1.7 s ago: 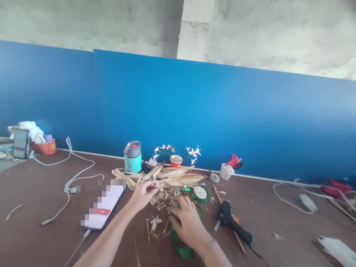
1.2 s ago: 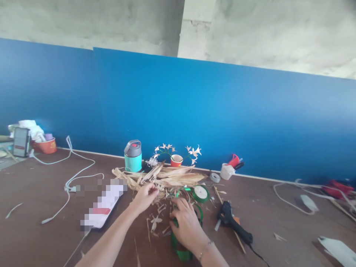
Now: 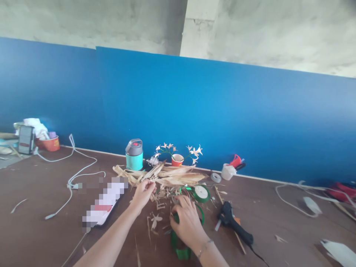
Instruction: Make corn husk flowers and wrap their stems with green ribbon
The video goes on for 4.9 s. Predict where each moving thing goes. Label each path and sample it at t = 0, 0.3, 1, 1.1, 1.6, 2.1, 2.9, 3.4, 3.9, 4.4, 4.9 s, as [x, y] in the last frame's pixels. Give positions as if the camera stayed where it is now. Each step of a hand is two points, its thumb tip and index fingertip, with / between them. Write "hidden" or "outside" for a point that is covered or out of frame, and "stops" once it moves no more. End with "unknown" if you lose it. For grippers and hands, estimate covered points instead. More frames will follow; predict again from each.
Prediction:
small corn husk flower: [154, 182] [154, 182] [164, 190] [166, 191] [166, 192] [167, 187] [168, 191] stops
left hand: [156, 184]/[154, 187] [156, 184]/[155, 187] [167, 194]/[165, 196] [168, 197]/[165, 199] [168, 199]/[165, 201] [169, 191]/[168, 193] [170, 193]/[170, 198] [170, 196]/[171, 199] [171, 198]/[172, 201] stops
right hand: [174, 217]/[172, 217] [171, 213]/[167, 213] [172, 214]/[168, 213] [172, 216]/[169, 212] [179, 198]/[176, 201] [183, 195]/[181, 200] [172, 203]/[171, 207] stops

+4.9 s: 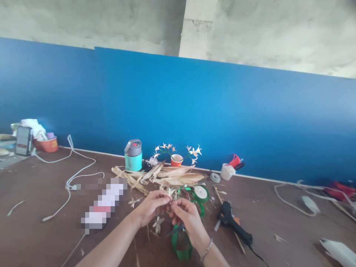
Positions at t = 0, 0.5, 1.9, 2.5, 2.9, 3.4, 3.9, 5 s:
right hand: [172, 203]/[172, 209] [171, 204]/[173, 211] [170, 206]/[171, 211] [171, 205]/[172, 212] [171, 206]/[173, 213] [171, 204]/[172, 212] [170, 204]/[172, 210] [194, 189]/[193, 194]

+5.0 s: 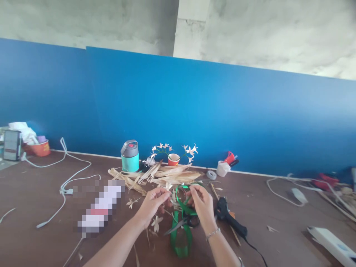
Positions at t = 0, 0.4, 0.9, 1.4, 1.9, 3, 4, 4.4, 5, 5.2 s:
small corn husk flower: [169, 188] [168, 188] [170, 191] [175, 196] stops
left hand: [171, 193]/[169, 197] [170, 193]/[168, 196] [173, 197]/[170, 200] [176, 202]/[173, 207] stops
right hand: [191, 187]/[190, 191] [183, 196]/[182, 198] [182, 199]/[179, 198] [175, 201]/[174, 201] [175, 200]/[177, 203] stops

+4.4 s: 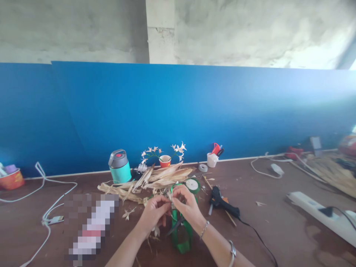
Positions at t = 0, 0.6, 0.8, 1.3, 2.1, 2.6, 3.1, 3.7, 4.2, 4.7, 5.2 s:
small corn husk flower: [170, 196] [169, 196] [169, 196] [169, 196] [167, 192] [166, 192] stops
black hot glue gun: [221, 202] [221, 202] [221, 202] [221, 202] [221, 202] [221, 202] [221, 202] [214, 194] [218, 184] [180, 207] [180, 206]
left hand: [173, 202]/[170, 205] [173, 202]/[170, 202] [172, 203]/[170, 205] [172, 203]/[170, 206] [170, 198]/[168, 200] [168, 197]/[167, 197] [166, 196]/[165, 197] [167, 196]/[165, 200] [167, 196]/[165, 200] stops
right hand: [173, 199]/[174, 201] [174, 199]/[174, 201] [173, 199]/[174, 201] [173, 199]/[173, 201] [176, 194]/[175, 192] [177, 193]/[175, 195] [184, 187]/[182, 189] [213, 197]/[212, 190] [218, 191]/[220, 189] [181, 210]/[183, 215] [182, 209]/[181, 213]

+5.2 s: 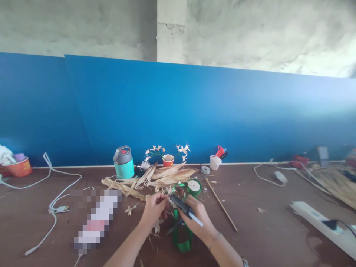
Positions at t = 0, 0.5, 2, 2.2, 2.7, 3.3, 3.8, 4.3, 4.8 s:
small corn husk flower: [166, 192] [166, 193] [166, 192] [167, 192] [175, 201] [159, 185] stops
black hot glue gun: [182, 206] [183, 207] [183, 207] [183, 207] [200, 190] [221, 203] [228, 210] stops
green ribbon: [182, 234] [182, 234] [182, 234] [182, 234] [182, 234] [182, 234] [182, 231] [184, 177] [171, 196]
black-handled scissors: [178, 224] [178, 224] [178, 224] [178, 224] [178, 224] [178, 224] [178, 224] [181, 200] [176, 195]
left hand: [170, 198]/[168, 201] [170, 198]/[168, 202] [170, 198]/[168, 202] [170, 198]/[168, 202] [173, 205]/[173, 207] [160, 190]/[160, 191] stops
right hand: [183, 209]/[182, 213] [183, 210]/[182, 214] [184, 212]/[183, 215] [184, 211]/[182, 214] [190, 196]/[192, 203] [228, 211]/[226, 205] [188, 216]/[185, 215] [191, 158]/[191, 161] [176, 196]/[172, 200]

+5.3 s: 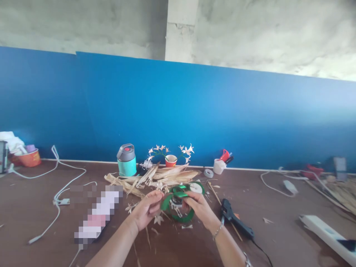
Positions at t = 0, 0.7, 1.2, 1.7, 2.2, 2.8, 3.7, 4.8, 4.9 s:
small corn husk flower: [164, 189] [164, 190] [172, 193] [170, 191] [173, 191] stops
green ribbon: [175, 199] [172, 207] [174, 220] [179, 219] [180, 222] stops
left hand: [162, 196]/[159, 199] [162, 193]/[162, 195] [172, 201]/[171, 204] [171, 197]/[169, 201] [174, 198]/[172, 202] [176, 199]/[174, 203] stops
right hand: [184, 199]/[182, 206] [182, 213]/[176, 218] [172, 205]/[169, 206] [179, 195]/[181, 201] [175, 197]/[178, 203] [175, 197]/[181, 206] stops

